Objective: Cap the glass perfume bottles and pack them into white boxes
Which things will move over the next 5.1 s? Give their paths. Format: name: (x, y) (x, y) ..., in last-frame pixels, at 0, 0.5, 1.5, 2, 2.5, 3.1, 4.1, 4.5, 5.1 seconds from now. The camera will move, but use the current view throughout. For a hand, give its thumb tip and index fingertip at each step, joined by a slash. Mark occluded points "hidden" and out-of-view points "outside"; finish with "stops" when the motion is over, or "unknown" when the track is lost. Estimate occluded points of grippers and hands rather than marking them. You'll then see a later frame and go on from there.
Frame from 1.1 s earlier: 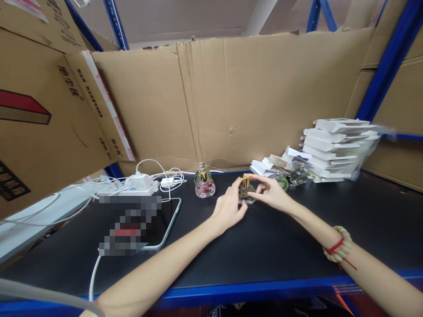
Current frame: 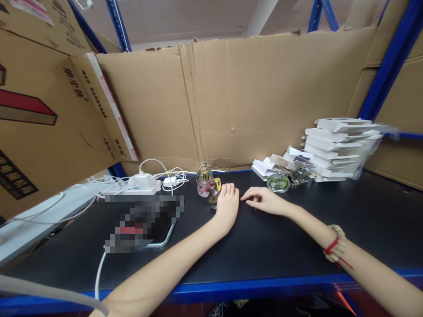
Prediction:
yellowish glass perfume bottle: (213, 197) (206, 194) stops
gold bottle cap: (217, 183) (207, 180) stops
green glass perfume bottle: (278, 183) (278, 183) (275, 183) (275, 184) (275, 183) (274, 184) (270, 186) stops
left hand: (233, 195)/(232, 192) (238, 198)/(232, 179) (240, 199)/(232, 180) (239, 199)/(228, 188) (241, 201)/(231, 187) (243, 201)/(231, 185) (245, 202)/(236, 184) stops
right hand: (246, 202)/(239, 202) (248, 200)/(242, 202) (272, 176)/(275, 173) (270, 176)/(280, 176) (270, 177)/(279, 178) (269, 177)/(278, 177) (265, 178)/(272, 179) stops

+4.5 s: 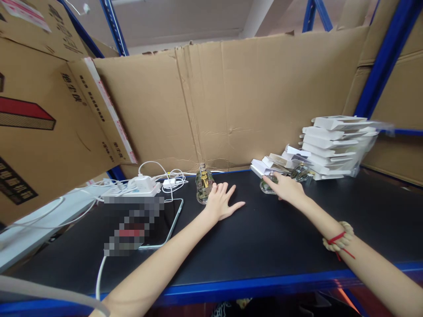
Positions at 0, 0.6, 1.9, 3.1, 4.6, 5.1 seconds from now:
green glass perfume bottle: (268, 184) (268, 184) (247, 197) (249, 197) stops
left hand: (243, 203)/(233, 185) (243, 203)/(234, 187) (247, 201)/(241, 199) (244, 197)/(245, 189) stops
right hand: (263, 177)/(271, 178) (262, 178)/(270, 178) (278, 188)/(273, 181) (259, 188)/(256, 186) (247, 188)/(242, 181) (247, 185)/(245, 183)

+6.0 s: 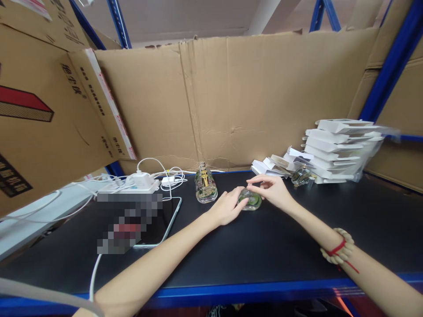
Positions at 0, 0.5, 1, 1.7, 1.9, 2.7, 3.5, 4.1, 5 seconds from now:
silver bottle cap: hidden hidden hidden hidden hidden (277, 169) (254, 176) (250, 182) (248, 187)
left hand: (246, 200)/(246, 192) (246, 201)/(246, 191) (246, 201)/(246, 191) (246, 200)/(245, 190) (246, 201)/(245, 190) (247, 200)/(246, 191) (246, 197)/(246, 181) (248, 200)/(252, 190) (249, 201)/(245, 187)
right hand: (247, 188)/(245, 185) (250, 187)/(247, 185) (249, 188)/(247, 179) (308, 188)/(309, 181) unknown

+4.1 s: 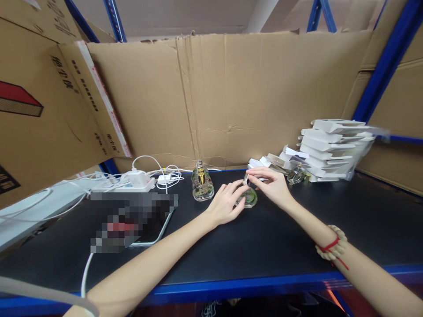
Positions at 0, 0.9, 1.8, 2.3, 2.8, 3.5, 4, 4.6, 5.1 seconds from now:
green glass perfume bottle: (247, 197) (246, 197) (246, 196) (247, 197) (248, 197) (245, 201) (242, 195) (228, 183) (221, 181)
silver bottle cap: (246, 180) (244, 185) (246, 184) (248, 185) (249, 185) (247, 189) (241, 182) (228, 172) (221, 169)
left hand: (244, 198)/(248, 188) (245, 199)/(242, 185) (245, 205)/(238, 194) (248, 208)/(236, 201) (245, 210)/(244, 189) (248, 205)/(241, 204) (237, 198)/(233, 190) (247, 205)/(249, 205) (247, 206)/(245, 209)
right hand: (248, 178)/(245, 175) (245, 183)/(242, 180) (242, 203)/(242, 189) (244, 206)/(250, 200) (244, 209)/(243, 196) (243, 216)/(242, 203) (241, 206)/(241, 195) (239, 196)/(232, 186) (240, 203)/(228, 184)

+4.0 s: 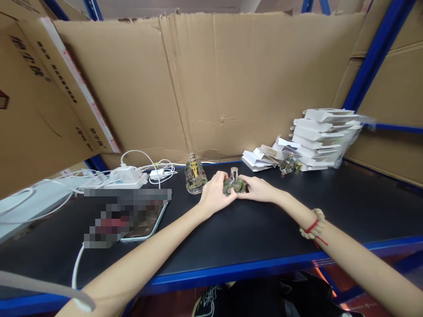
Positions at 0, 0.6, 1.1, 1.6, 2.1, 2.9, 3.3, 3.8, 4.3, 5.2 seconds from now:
green glass perfume bottle: (235, 186) (222, 175) (215, 173) stops
silver bottle cap: (234, 173) (221, 164) (214, 161) stops
yellowish glass perfume bottle: (288, 166) (288, 166) (288, 166) (288, 163) (287, 161) (268, 161) (254, 172) (244, 181) stops
left hand: (230, 190)/(226, 181) (240, 195)/(241, 195) (239, 196)/(238, 200) (237, 202)/(235, 205) (237, 203)/(234, 205) (236, 202)/(233, 205) (236, 202)/(234, 205) (236, 201)/(233, 205) (235, 196)/(234, 200) (234, 193)/(237, 191)
right hand: (235, 196)/(235, 186) (232, 187)/(225, 178) (233, 194)/(221, 176) (275, 163)/(292, 150) (278, 167)/(292, 156) (258, 167)/(270, 157) (244, 180)/(253, 169) (242, 192)/(239, 177) (272, 169)/(270, 168) (251, 166)/(250, 165)

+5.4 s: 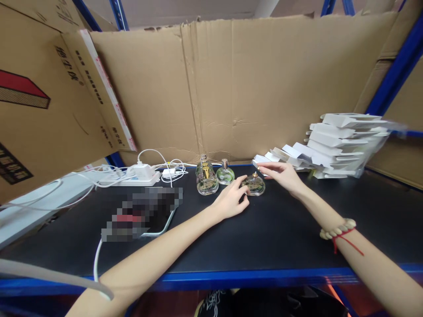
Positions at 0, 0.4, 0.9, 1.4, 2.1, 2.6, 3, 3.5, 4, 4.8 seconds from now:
gold bottle cap: hidden hidden hidden hidden hidden hidden (293, 177) (257, 165) (255, 172) (254, 170)
left hand: (245, 197)/(247, 196) (245, 197)/(247, 197) (245, 197)/(247, 198) (245, 197)/(247, 198) (245, 197)/(247, 198) (245, 198)/(247, 199) (244, 196)/(246, 195) (235, 196)/(236, 191) (236, 193)/(231, 179) (247, 197)/(256, 190)
right hand: (258, 171)/(255, 168) (257, 173)/(252, 171) (255, 175)/(250, 172) (258, 171)/(252, 162) (298, 177)/(308, 171) (299, 177)/(310, 172) (290, 174)/(293, 172) (261, 166)/(256, 160) (257, 171)/(251, 168) (248, 188)/(248, 165)

